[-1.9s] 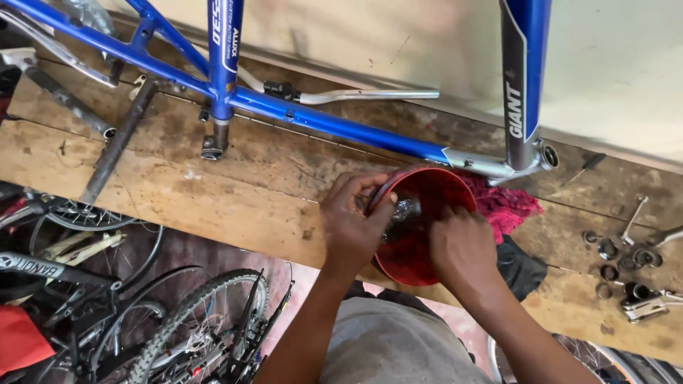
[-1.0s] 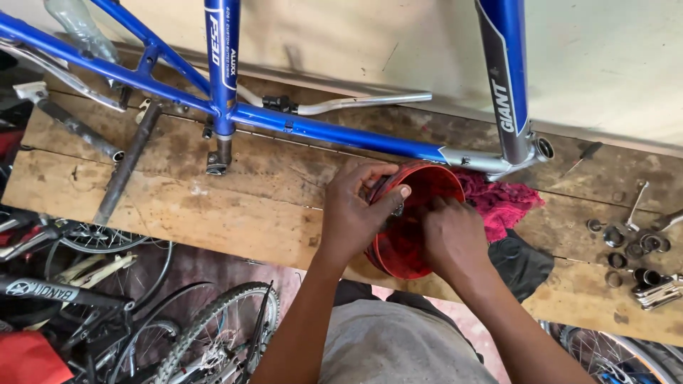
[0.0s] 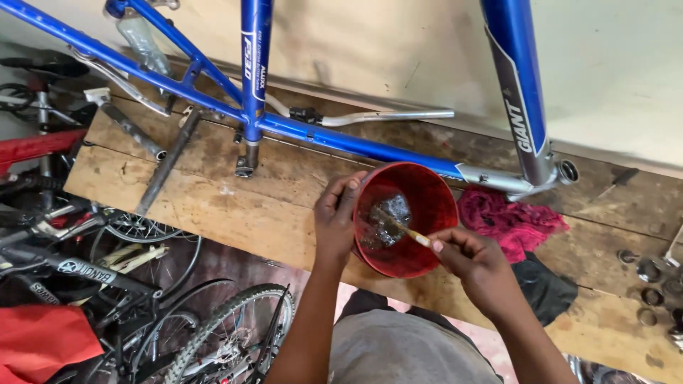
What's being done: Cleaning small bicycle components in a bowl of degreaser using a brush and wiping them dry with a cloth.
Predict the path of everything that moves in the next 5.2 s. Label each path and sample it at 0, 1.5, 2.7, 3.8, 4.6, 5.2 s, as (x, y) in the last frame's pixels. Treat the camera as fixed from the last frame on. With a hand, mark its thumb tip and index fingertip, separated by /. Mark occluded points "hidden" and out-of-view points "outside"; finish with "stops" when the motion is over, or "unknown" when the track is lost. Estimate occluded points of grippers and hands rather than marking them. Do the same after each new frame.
red plastic bucket: (403, 220) (372, 208) (439, 223) (399, 214) (374, 208) (374, 208)
small wooden-handled brush: (411, 234) (408, 215) hidden (423, 211) (399, 233) (399, 233)
metal bearing ring: hidden (356, 198) (434, 210) (376, 191) (414, 193) (481, 224)
left hand: (355, 184)/(363, 177) (349, 195)/(355, 190) (431, 201)/(430, 200) (376, 183)/(376, 180) (411, 187)/(412, 184) (481, 221)/(470, 212)
right hand: (433, 244)/(423, 249) (437, 231)/(426, 232) (427, 260)/(428, 262) (434, 226)/(437, 213) (482, 225)/(470, 215) (518, 251)/(527, 234)

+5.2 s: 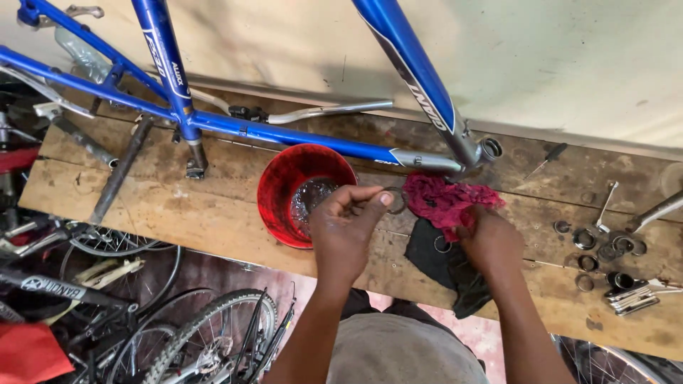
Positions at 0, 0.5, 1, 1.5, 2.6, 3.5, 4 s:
metal bearing ring: (393, 199) (442, 225) (415, 224) (416, 222) (458, 204) (432, 222) (479, 217)
magenta rag: (450, 203) (451, 203) (447, 198) (479, 209) (502, 244) (520, 253) (524, 245)
left hand: (391, 196)/(383, 189) (438, 222)/(425, 222) (417, 225)/(407, 215) (414, 224)/(412, 214) (455, 207)/(448, 188) (433, 222)/(431, 217) (477, 221)/(477, 206)
right hand: (460, 231)/(470, 214) (472, 226)/(477, 215) (448, 228)/(452, 210) (513, 213)/(526, 214) (521, 228)/(511, 210) (564, 233)/(545, 227) (547, 258)/(543, 229)

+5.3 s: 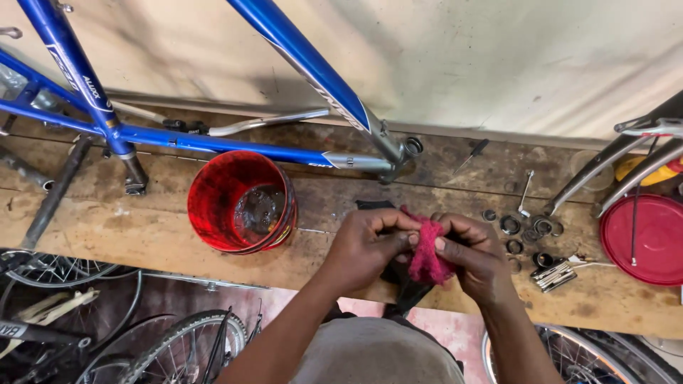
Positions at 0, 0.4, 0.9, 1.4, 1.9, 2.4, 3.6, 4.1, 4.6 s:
magenta rag: (428, 251) (433, 227) (413, 200) (411, 202) (412, 174) (393, 199) (411, 240) (413, 203) (402, 221)
left hand: (417, 234)/(423, 227) (387, 208)/(407, 227) (418, 231)/(427, 215) (411, 197)/(415, 210) (402, 229)/(413, 200) (398, 227)/(391, 182) (373, 202)/(392, 198) (394, 236)/(424, 226) (392, 202)/(397, 204)
right hand: (441, 245)/(439, 248) (463, 222)/(446, 208) (438, 190)/(430, 197) (431, 172)/(416, 186) (444, 153)/(425, 176) (409, 176)/(399, 192) (419, 201)/(399, 198) (437, 175)/(426, 179) (424, 197)/(420, 204)

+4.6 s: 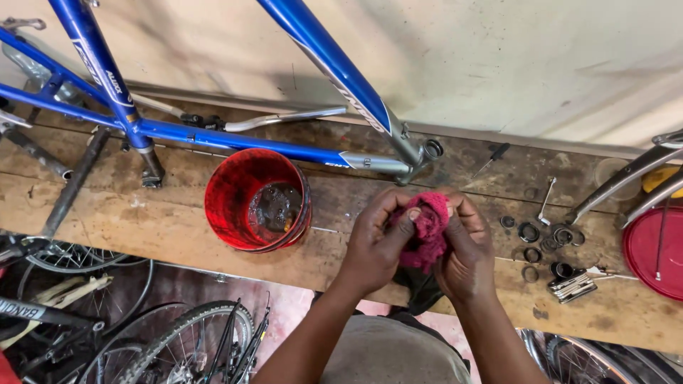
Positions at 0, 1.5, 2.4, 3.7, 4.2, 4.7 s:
metal bearing ring: hidden (450, 227) (419, 238) (453, 238) (470, 255) (473, 228)
magenta rag: (426, 229) (425, 241) (476, 241) (460, 273) (491, 279) (513, 247)
left hand: (417, 210)/(422, 212) (418, 221)/(407, 200) (400, 239)/(413, 246) (435, 239)/(442, 252) (465, 247)/(459, 267) (456, 221)/(456, 227)
right hand: (449, 205)/(444, 212) (470, 227)/(454, 229) (486, 219)/(482, 227) (480, 255)/(467, 250) (492, 266)/(483, 272) (528, 236)/(552, 224)

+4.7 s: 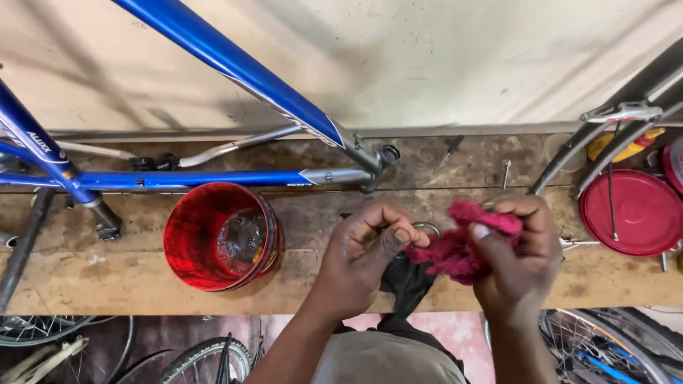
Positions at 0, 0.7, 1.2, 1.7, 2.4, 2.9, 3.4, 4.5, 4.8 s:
metal bearing ring: (424, 234) (439, 241) (437, 240) (428, 247) (419, 238) (425, 242) (420, 233) (434, 232) (435, 247)
magenta rag: (467, 242) (438, 280) (446, 285) (432, 297) (456, 241) (438, 274) (439, 259) (441, 277) (448, 290)
left hand: (406, 230)/(408, 235) (425, 240)/(431, 255) (416, 241)/(433, 249) (412, 257)/(423, 263) (394, 223)/(410, 253) (409, 234)/(414, 266) (407, 221)/(408, 249) (420, 231)/(441, 249) (423, 258)/(432, 285)
right hand: (479, 230)/(498, 214) (460, 249)/(445, 247) (464, 245)/(451, 242) (459, 259)/(449, 263) (485, 203)/(477, 206) (442, 246)/(452, 241) (440, 243)/(436, 236) (456, 241)/(450, 240) (463, 257)/(453, 252)

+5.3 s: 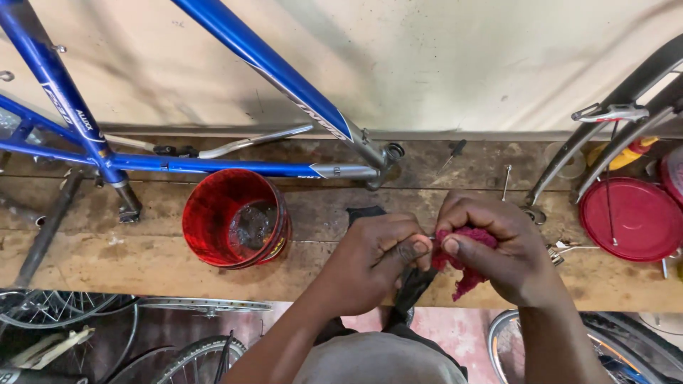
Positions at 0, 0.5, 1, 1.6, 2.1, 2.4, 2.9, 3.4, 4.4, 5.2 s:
metal bearing ring: (432, 238) (437, 238) (434, 246) (416, 221) (380, 188) (383, 182) (373, 184) (406, 185) (415, 206) (384, 199)
magenta rag: (463, 256) (461, 275) (464, 259) (447, 242) (410, 207) (418, 218) (452, 201) (438, 215) (402, 194) (402, 194)
left hand: (430, 240)/(423, 269) (426, 245)/(436, 282) (435, 253)/(431, 281) (420, 230)/(419, 247) (407, 189)/(389, 191) (409, 185)/(395, 183) (374, 186)/(381, 200) (393, 179)/(431, 158) (412, 206)/(407, 226) (397, 196)/(404, 202)
right hand: (447, 240)/(442, 249) (463, 248)/(453, 249) (451, 233)/(447, 240) (461, 218)/(469, 213) (419, 242)/(416, 188) (427, 235)/(429, 256) (497, 216)/(489, 197) (437, 220)/(444, 209) (421, 207)/(422, 213) (439, 199)/(430, 215)

